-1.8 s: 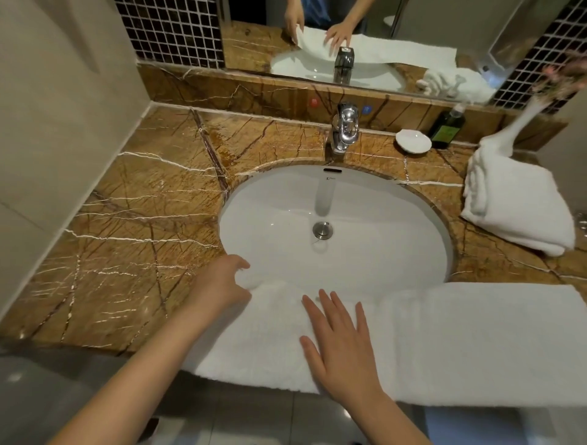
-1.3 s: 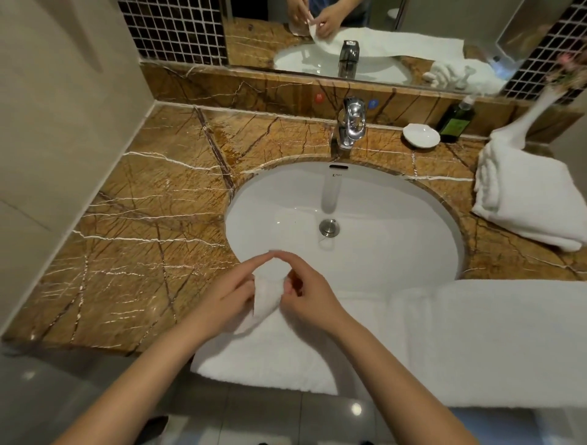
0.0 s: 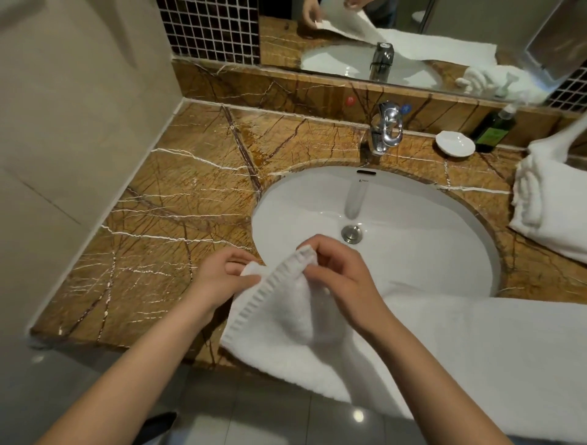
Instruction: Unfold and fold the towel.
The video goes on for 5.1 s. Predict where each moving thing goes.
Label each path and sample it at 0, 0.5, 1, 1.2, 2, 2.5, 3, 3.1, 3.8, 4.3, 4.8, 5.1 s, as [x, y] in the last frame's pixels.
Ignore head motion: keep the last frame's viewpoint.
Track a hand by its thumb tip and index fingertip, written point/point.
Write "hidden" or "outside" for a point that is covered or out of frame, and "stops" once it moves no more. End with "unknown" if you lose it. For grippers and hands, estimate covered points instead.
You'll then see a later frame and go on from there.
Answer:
white hand towel: [436, 353] [423, 348] [417, 352] [415, 350] [405, 348] [399, 350] [399, 350] [399, 350] [399, 350] [423, 347] [467, 352] [464, 358]
left hand: [256, 283]/[254, 263] [236, 270]/[243, 258] [239, 293]/[229, 287] [239, 305]/[224, 308] [248, 281]/[253, 254] [249, 291]/[244, 255] [314, 321]/[306, 283] [332, 324]/[318, 291] [454, 355]/[437, 318] [520, 323]/[515, 298] [534, 350]/[549, 344] [572, 361]/[537, 359]
right hand: [302, 265]/[298, 264] [254, 261]/[258, 260] [247, 266]/[252, 269] [246, 259]/[242, 258] [282, 297]/[291, 277] [279, 322]/[293, 280] [384, 350]/[376, 315] [423, 345]/[410, 313] [564, 347]/[558, 312] [563, 313]/[536, 285] outside outside

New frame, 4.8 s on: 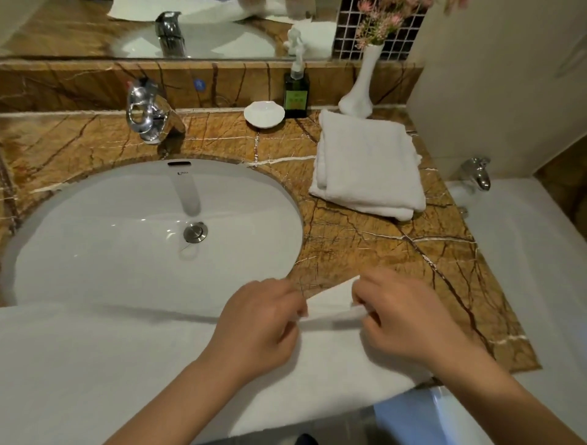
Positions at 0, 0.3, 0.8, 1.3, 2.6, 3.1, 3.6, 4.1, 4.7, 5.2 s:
white hand towel: [133, 376] [132, 383] [127, 386] [129, 385] [147, 381] [146, 378] [143, 382] [147, 382] [158, 376] [164, 376]
left hand: [283, 330]/[297, 320] [308, 334]/[297, 336] [305, 356]/[295, 349] [299, 350]/[299, 343] [296, 287]/[293, 293] [299, 285]/[283, 292] [312, 293]/[294, 294] [320, 286]/[315, 283] [318, 278]/[317, 276] [322, 272]/[320, 269]
right hand: [371, 315]/[363, 314] [355, 299]/[349, 310] [329, 281]/[330, 283] [322, 272]/[326, 274] [394, 271]/[400, 294] [408, 280]/[416, 288] [355, 315]/[351, 276] [344, 348]/[324, 308] [356, 361]/[330, 318] [364, 354]/[344, 343]

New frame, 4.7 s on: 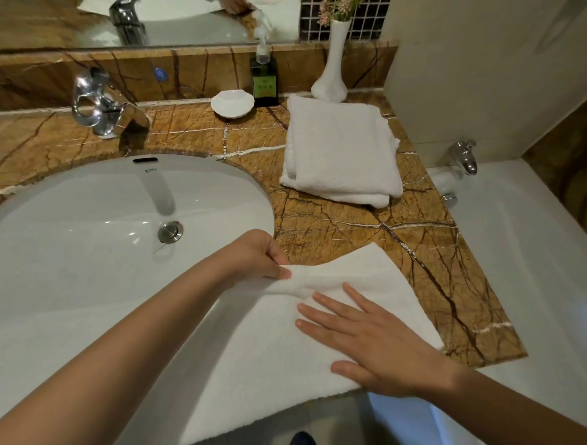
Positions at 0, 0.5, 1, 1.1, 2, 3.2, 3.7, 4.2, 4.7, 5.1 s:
white hand towel: [101, 390] [109, 389] [148, 375] [153, 374] [158, 369] [160, 359] [156, 360] [151, 364] [178, 360] [188, 363]
left hand: [289, 273]/[289, 271] [294, 266]/[292, 264] [235, 277]/[212, 291] [228, 282]/[194, 285] [210, 277]/[177, 291] [150, 312]/[145, 318] [142, 310]/[129, 318] [136, 303]/[104, 314] [157, 289]/[138, 310] [115, 297]/[81, 323]
right hand: [328, 359]/[300, 315] [336, 352]/[316, 340] [204, 385]/[218, 373] [206, 380]/[218, 375] [202, 382]/[211, 383] outside/[111, 435] outside [246, 303]/[248, 276] [333, 303]/[350, 266] [291, 311]/[293, 283]

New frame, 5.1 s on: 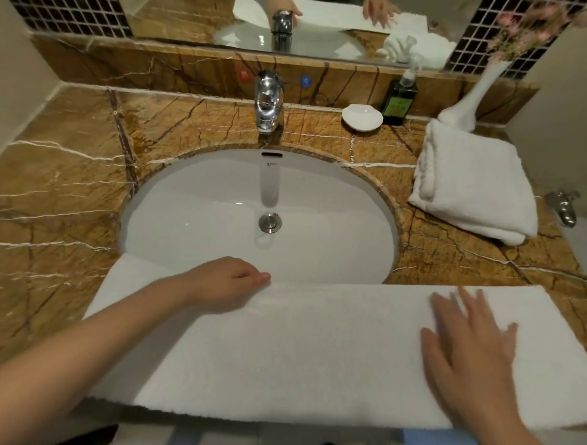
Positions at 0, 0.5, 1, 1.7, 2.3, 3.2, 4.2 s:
white hand towel: [330, 350] [322, 354] [305, 350] [296, 344] [274, 340] [268, 345] [274, 340]
left hand: [270, 275]/[238, 291] [213, 297]/[217, 283] [170, 339]/[173, 294] [153, 354]/[164, 315] [104, 332]/[128, 302] [73, 298]/[66, 286] [48, 309]/[14, 343]
right hand: [431, 326]/[429, 300] [215, 275]/[222, 289] [202, 288]/[197, 293] [195, 271]/[186, 282] [148, 257]/[159, 265] [174, 235]/[174, 244] [202, 258]/[205, 264]

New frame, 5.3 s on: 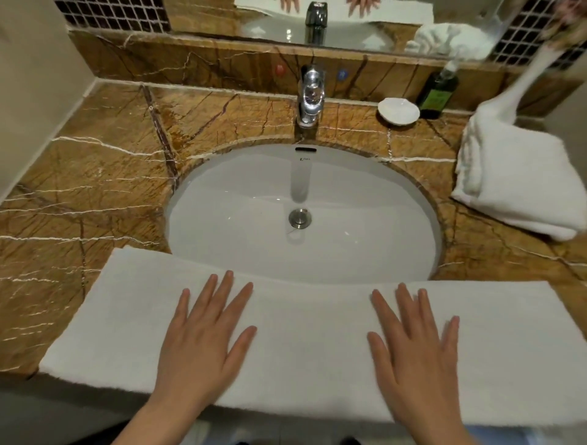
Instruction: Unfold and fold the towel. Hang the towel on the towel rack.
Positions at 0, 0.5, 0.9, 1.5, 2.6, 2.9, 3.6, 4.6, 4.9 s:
white hand towel: [330, 347] [330, 347] [330, 347] [330, 347] [297, 343] [302, 341] [392, 289] hidden hidden
left hand: [249, 323]/[246, 287] [252, 325]/[244, 288] [246, 323]/[234, 284] [311, 353]/[302, 316] [274, 374]/[259, 394] [276, 395]/[278, 406] [227, 386]/[145, 359] unknown
right hand: [375, 332]/[375, 292] [468, 331]/[476, 294] [488, 339]/[495, 299] [351, 360]/[354, 321] [294, 301]/[298, 287] [291, 292]/[294, 262] [304, 133]/[309, 140] unknown

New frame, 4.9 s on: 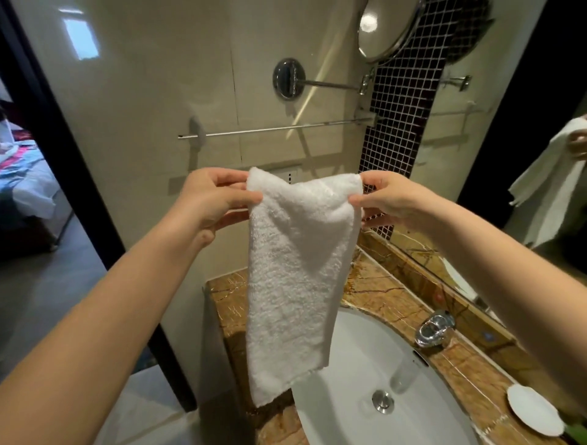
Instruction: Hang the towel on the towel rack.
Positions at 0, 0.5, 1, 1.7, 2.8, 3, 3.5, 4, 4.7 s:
white hand towel: [298, 280] [259, 239] [287, 201] [275, 97] [242, 74] [246, 112] [243, 147] [244, 170] [243, 174]
left hand: [262, 200]/[259, 179] [228, 162]/[217, 144] [239, 152]/[244, 134] outside outside [201, 29]/[198, 15] [204, 90]/[203, 76] [210, 123]/[212, 113] [213, 129]/[209, 123]
right hand: [345, 201]/[338, 189] [314, 195]/[313, 180] [314, 144]/[314, 128] [309, 10]/outside outside [271, 35]/[266, 20] [270, 91]/[265, 78] [268, 119]/[265, 113] [270, 127]/[268, 119]

